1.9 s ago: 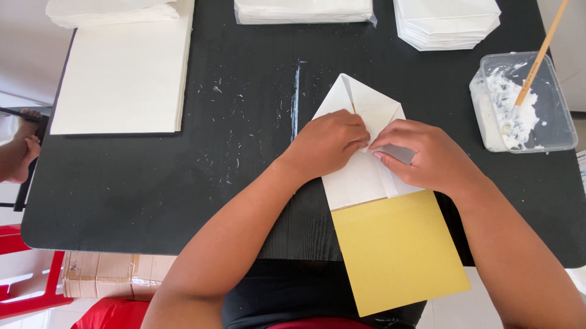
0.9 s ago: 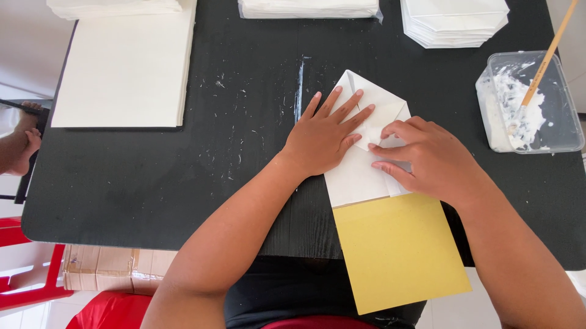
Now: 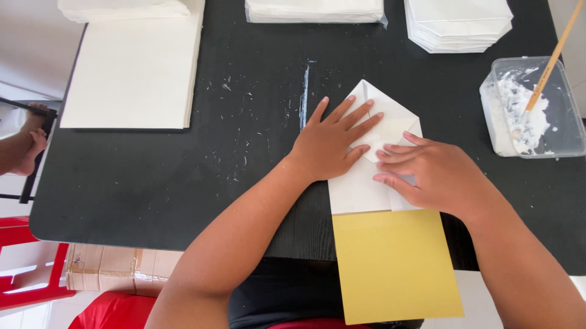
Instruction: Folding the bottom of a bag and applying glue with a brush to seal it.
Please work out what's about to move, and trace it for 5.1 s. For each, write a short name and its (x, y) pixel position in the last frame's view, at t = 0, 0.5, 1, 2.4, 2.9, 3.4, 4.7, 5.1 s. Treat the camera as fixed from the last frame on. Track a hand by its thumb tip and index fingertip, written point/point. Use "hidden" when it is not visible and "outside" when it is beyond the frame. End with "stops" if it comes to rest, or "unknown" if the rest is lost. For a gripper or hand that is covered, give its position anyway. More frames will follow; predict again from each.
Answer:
white and yellow paper bag: (385, 205) (382, 204) (383, 205) (403, 213) (404, 216) (407, 214) (383, 194) (391, 185)
left hand: (367, 146)/(380, 114) (376, 160)/(387, 129) (383, 171)/(384, 142) (412, 230)/(409, 191) (416, 134)/(418, 97) (405, 200)/(421, 142) (377, 153)/(379, 129) (386, 157)/(391, 117)
right hand: (382, 179)/(378, 163) (399, 154)/(388, 135) (353, 124)/(342, 110) (425, 144)/(409, 119) (424, 147)/(423, 122) (425, 147)/(423, 119) (393, 139)/(393, 110) (394, 128)/(391, 103)

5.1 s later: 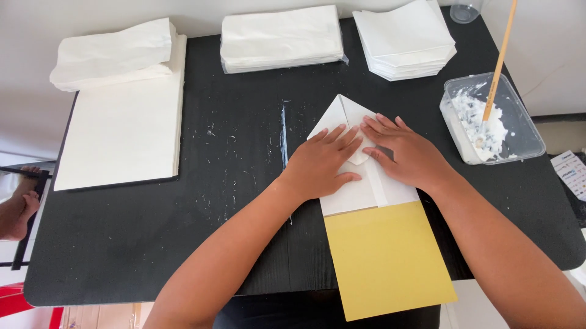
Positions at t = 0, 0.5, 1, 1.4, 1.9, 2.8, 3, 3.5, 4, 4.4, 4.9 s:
white and yellow paper bag: (372, 203) (369, 201) (367, 211) (367, 211) (367, 229) (366, 234) (367, 234) (366, 233) (371, 232) (375, 242) (375, 262)
left hand: (361, 177)/(361, 141) (353, 179)/(349, 142) (346, 180)/(350, 163) (344, 161)/(351, 154) (349, 165)/(354, 159) (347, 166)/(349, 164) (347, 171)/(350, 170) (347, 166)/(359, 157) (348, 168)/(354, 161) (355, 172)/(335, 158) (359, 189)/(336, 146)
right hand: (365, 150)/(360, 128) (370, 151)/(358, 129) (374, 177)/(368, 149) (366, 165)/(358, 153) (362, 157)/(360, 160) (365, 151)/(362, 150) (366, 152)/(366, 147) (372, 171)/(362, 157) (374, 162)/(374, 124) (372, 170)/(372, 141) (370, 189)/(377, 163)

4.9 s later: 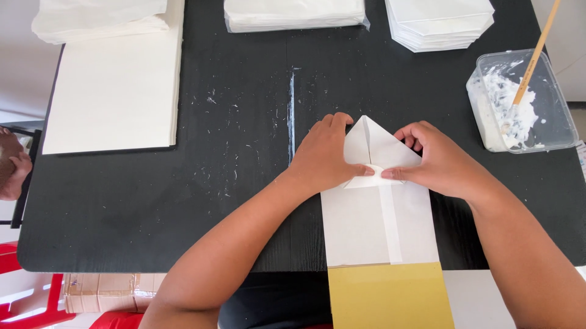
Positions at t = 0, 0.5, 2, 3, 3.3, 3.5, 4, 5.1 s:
white and yellow paper bag: (383, 251) (374, 251) (380, 245) (386, 244) (385, 244) (385, 244) (380, 235) (381, 230)
left hand: (372, 174)/(351, 125) (378, 143)/(371, 141) (355, 144)/(376, 135) (366, 164)/(369, 153) (366, 168)/(369, 157) (361, 172)/(363, 159) (350, 160)/(365, 150) (356, 146)/(357, 126)
right hand: (384, 175)/(394, 146) (376, 174)/(377, 124) (385, 167)/(389, 120) (386, 160)/(387, 119) (382, 162)/(378, 148) (385, 161)/(384, 149) (383, 164)/(374, 137) (383, 141)/(394, 106)

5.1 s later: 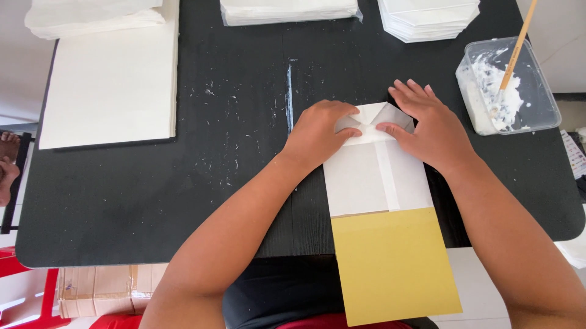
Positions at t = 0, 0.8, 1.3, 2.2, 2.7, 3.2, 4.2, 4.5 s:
wooden-handled glue brush: (518, 45) (518, 45) (518, 45) outside (584, 49) (579, 53) stops
left hand: (356, 131)/(356, 112) (366, 141)/(367, 122) (365, 145)/(368, 128) (359, 146)/(367, 123) (362, 143)/(368, 123) (361, 144)/(368, 123) (369, 137)/(363, 118) (370, 130)/(358, 125)
right hand: (381, 126)/(390, 92) (379, 129)/(368, 120) (386, 126)/(384, 114) outside outside outside outside outside

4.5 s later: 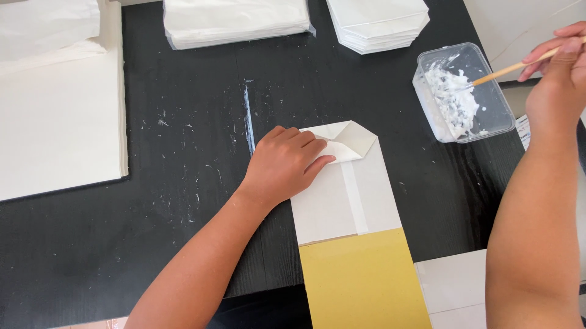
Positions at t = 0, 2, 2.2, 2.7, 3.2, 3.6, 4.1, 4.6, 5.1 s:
wooden-handled glue brush: (522, 64) (483, 75) (452, 91) (405, 114) (401, 120) (400, 123) (400, 126) (409, 122) (410, 121)
left hand: (331, 154)/(318, 149) (345, 169)/(340, 162) (353, 193)/(345, 174) (376, 220)/(361, 182) (378, 223)/(363, 183) stops
right hand: (578, 40)/(549, 42) (542, 60)/(540, 74) (515, 61)/(498, 66) (413, 107)/(410, 107) (408, 113)/(404, 114) (405, 120)/(401, 119) (406, 125)/(403, 121) (414, 114)/(413, 113) (415, 114)/(414, 112)

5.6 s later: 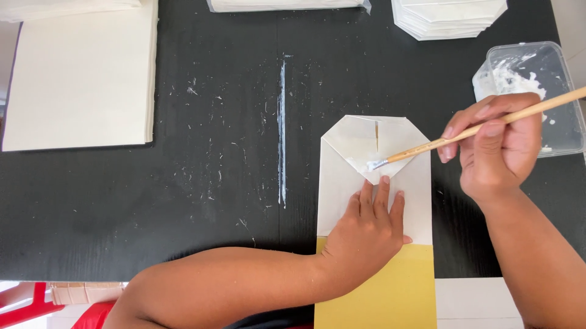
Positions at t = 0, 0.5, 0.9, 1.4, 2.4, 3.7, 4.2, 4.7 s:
wooden-handled glue brush: (481, 128) (486, 130) (487, 137) (488, 138) (491, 126) (499, 123) (500, 124) (505, 114)
left hand: (407, 236)/(398, 193) (424, 240)/(399, 234) (350, 151)/(383, 167) (348, 146)/(385, 174) (337, 144)/(376, 167) stops
right hand: (490, 122)/(484, 118) (494, 123)/(487, 120) (507, 125)/(497, 122) (489, 137)/(482, 131) (502, 116)/(496, 110) (514, 99)/(514, 100) (512, 105)/(508, 100) (536, 73)/(536, 74)

